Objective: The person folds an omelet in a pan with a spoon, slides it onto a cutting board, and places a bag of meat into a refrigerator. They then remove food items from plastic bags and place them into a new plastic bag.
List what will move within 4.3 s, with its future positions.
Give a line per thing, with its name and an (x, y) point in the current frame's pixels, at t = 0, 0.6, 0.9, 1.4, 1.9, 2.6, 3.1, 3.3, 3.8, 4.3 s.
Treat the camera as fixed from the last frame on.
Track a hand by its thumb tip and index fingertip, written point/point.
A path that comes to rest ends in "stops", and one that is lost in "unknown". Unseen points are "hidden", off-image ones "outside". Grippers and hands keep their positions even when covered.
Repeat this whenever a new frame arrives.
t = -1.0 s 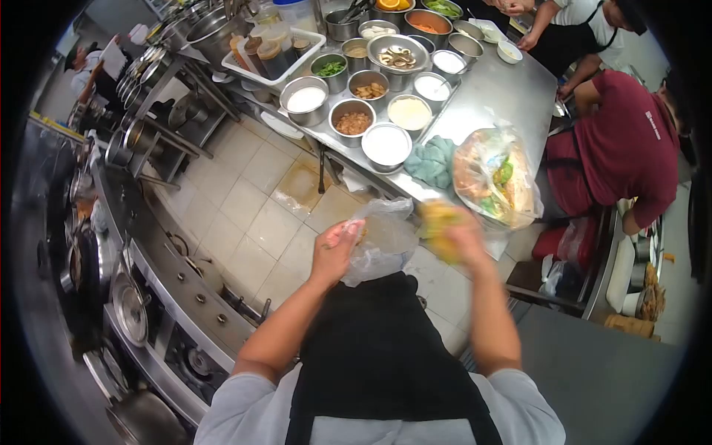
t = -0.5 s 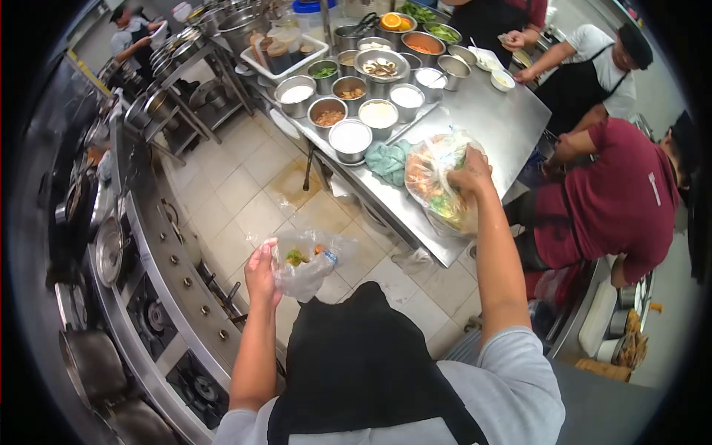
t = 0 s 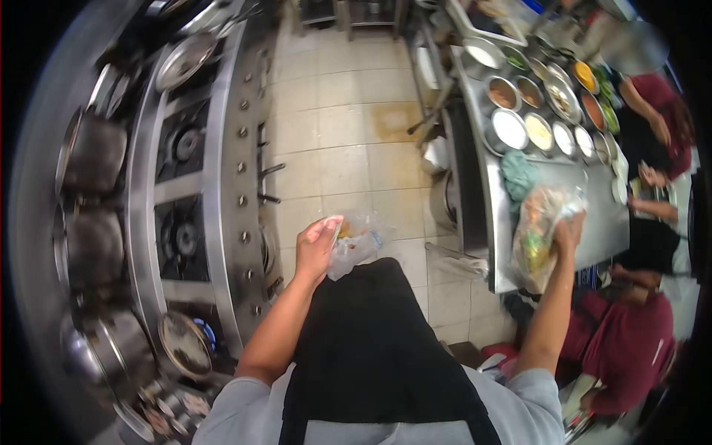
clear plastic bag with blue label: (356, 244) (301, 312) (291, 349) (236, 339) (262, 373) (259, 366) (269, 360) (264, 366) (246, 383) (245, 407)
small packet of mixed vegetables: (346, 233) (301, 273) (275, 297) (230, 338) hidden hidden hidden hidden hidden hidden
small packet of mixed vegetables: hidden (571, 233) (573, 220) (586, 247) (270, 334) (261, 369) (269, 364) (264, 373) (247, 389) (249, 410)
left hand: (331, 219)/(339, 218) (280, 301)/(290, 292) (266, 328)/(276, 319) (199, 327)/(210, 315) (231, 343)/(240, 334) (207, 348)/(220, 345) (221, 342)/(232, 340) (237, 345)/(241, 342) (231, 364)/(233, 360) (246, 392)/(207, 364)
right hand: (558, 212)/(573, 202) (578, 230)/(580, 233) (578, 216)/(577, 213) (589, 266)/(585, 244) (273, 326)/(268, 321) (290, 359)/(296, 352) (308, 341)/(308, 342) (288, 357)/(289, 363) (253, 375)/(259, 385) (236, 386)/(245, 396)

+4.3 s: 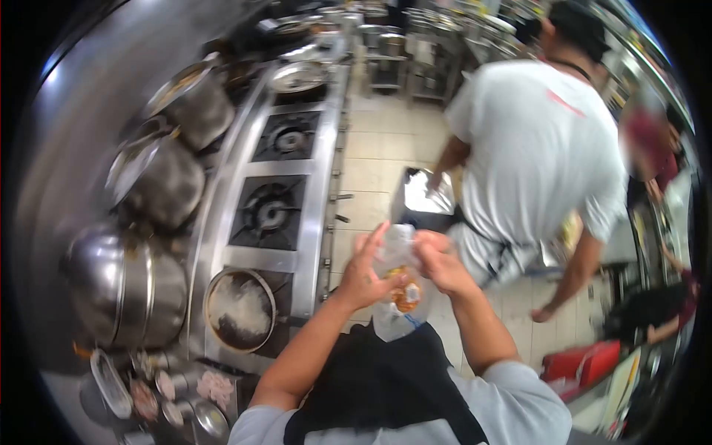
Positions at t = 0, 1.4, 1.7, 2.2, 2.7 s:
clear plastic bag with blue label: (400, 287) (431, 267) (436, 264) (430, 256) (405, 269)
small packet of mixed vegetables: (404, 290) (432, 266) (435, 262) (426, 256) hidden
small packet of mixed vegetables: hidden (573, 226) (568, 220) (570, 224) (402, 275)
left hand: (403, 271)/(385, 224) (414, 243)/(411, 247) (417, 240)/(415, 245) (410, 235)/(410, 237) (396, 242)/(397, 245)
right hand: (416, 239)/(420, 253) (568, 225)/(573, 223) (563, 225)/(572, 222) (573, 228)/(576, 220) (400, 290)/(404, 271)

